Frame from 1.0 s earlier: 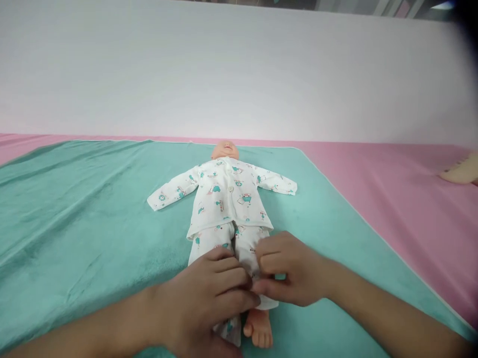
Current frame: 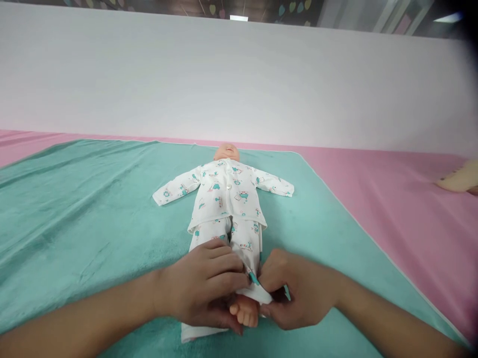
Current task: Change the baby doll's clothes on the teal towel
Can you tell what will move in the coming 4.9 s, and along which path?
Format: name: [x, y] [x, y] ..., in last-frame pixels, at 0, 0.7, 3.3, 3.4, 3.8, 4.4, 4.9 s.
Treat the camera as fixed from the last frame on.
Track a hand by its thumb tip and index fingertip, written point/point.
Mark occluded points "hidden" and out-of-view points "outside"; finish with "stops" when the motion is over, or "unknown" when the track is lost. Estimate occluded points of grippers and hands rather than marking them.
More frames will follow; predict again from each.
white printed baby pants: [240, 249] [236, 247] [243, 272] [243, 275] [238, 273] [231, 271] [231, 271]
left hand: [244, 327]/[250, 289] [244, 302]/[245, 287] [239, 292]/[247, 293] [231, 262]/[245, 255] [230, 251]/[242, 246] [180, 185]/[177, 176] [164, 190]/[161, 192]
right hand: [269, 311]/[287, 307] [257, 284]/[275, 287] outside outside [262, 279]/[283, 315] [282, 203]/[280, 216] [288, 187]/[289, 183]

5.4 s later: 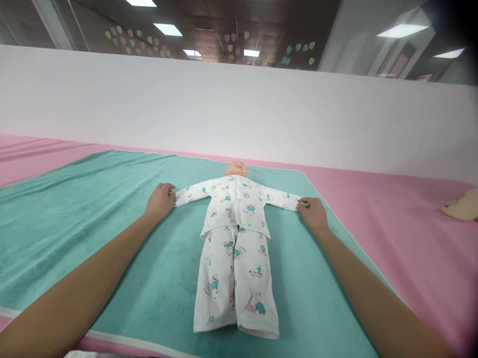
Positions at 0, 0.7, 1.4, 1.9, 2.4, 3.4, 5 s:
white printed baby pants: [237, 273] [237, 273] [241, 270] [247, 268] [239, 271] stops
left hand: [174, 192]/[176, 189] [201, 208]/[199, 202] [229, 322]/[237, 289] [218, 330]/[235, 316] [217, 269]/[227, 256] [221, 233]/[227, 219] outside
right hand: [300, 203]/[299, 202] [280, 214]/[278, 210] [264, 234]/[269, 251] [260, 243]/[264, 238] [266, 232]/[270, 227] [265, 234]/[263, 228] outside

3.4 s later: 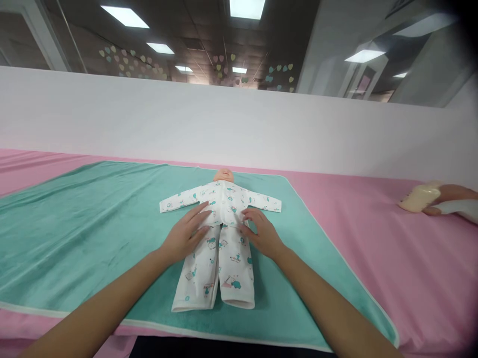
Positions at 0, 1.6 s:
left hand: [206, 227]/[212, 216] outside/[101, 337]
right hand: [243, 226]/[242, 222] outside/[375, 356]

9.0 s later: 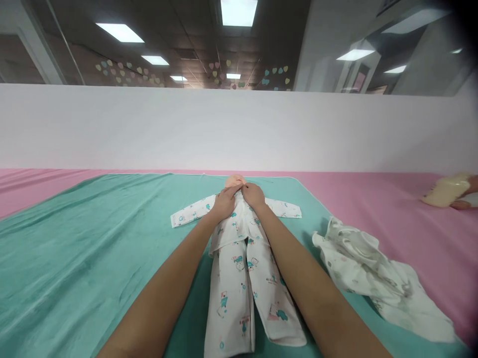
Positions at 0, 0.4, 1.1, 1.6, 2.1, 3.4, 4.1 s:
left hand: [232, 196]/[242, 186] [233, 200]/[242, 196] [234, 204]/[243, 199] [233, 205]/[244, 200] [233, 205]/[243, 201] [235, 218]/[245, 215] [234, 216]/[245, 216]
right hand: [245, 186]/[243, 193] [239, 200]/[245, 203] [244, 204]/[246, 209] [247, 201]/[247, 206] [247, 200]/[249, 206] [240, 222]/[250, 224] [239, 223]/[248, 222]

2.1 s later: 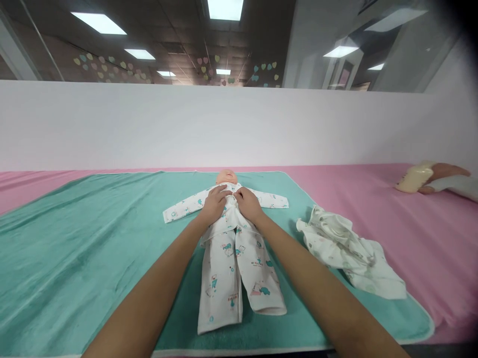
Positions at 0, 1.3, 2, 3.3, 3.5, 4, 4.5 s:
left hand: [223, 198]/[232, 194] [224, 209]/[234, 206] stops
right hand: [236, 193]/[238, 199] [229, 213]/[238, 214] [229, 213]/[237, 213] [237, 213]/[237, 217] [238, 214]/[239, 220] [239, 209]/[241, 215] [240, 207]/[241, 212]

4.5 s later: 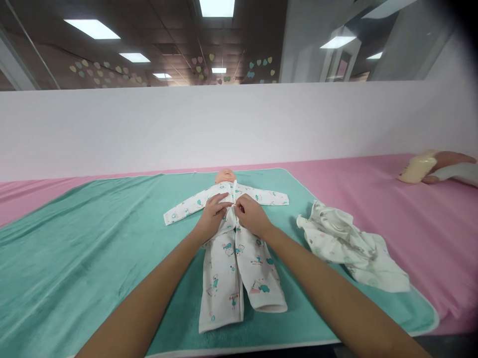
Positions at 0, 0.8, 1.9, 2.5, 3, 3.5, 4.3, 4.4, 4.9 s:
left hand: [223, 209]/[234, 206] [225, 209]/[232, 205] [224, 209]/[233, 206] [228, 211]/[229, 212] [208, 200]/[209, 203] [186, 200]/[188, 199] [197, 201]/[194, 200] [193, 205]/[192, 200] [173, 205]/[170, 201]
right hand: [238, 206]/[240, 211] [237, 208]/[237, 210] [237, 207]/[239, 208] [238, 208]/[236, 205] [261, 199]/[257, 195] [280, 202]/[277, 199] [273, 198]/[265, 192] [254, 202]/[245, 197] [253, 206]/[246, 194]

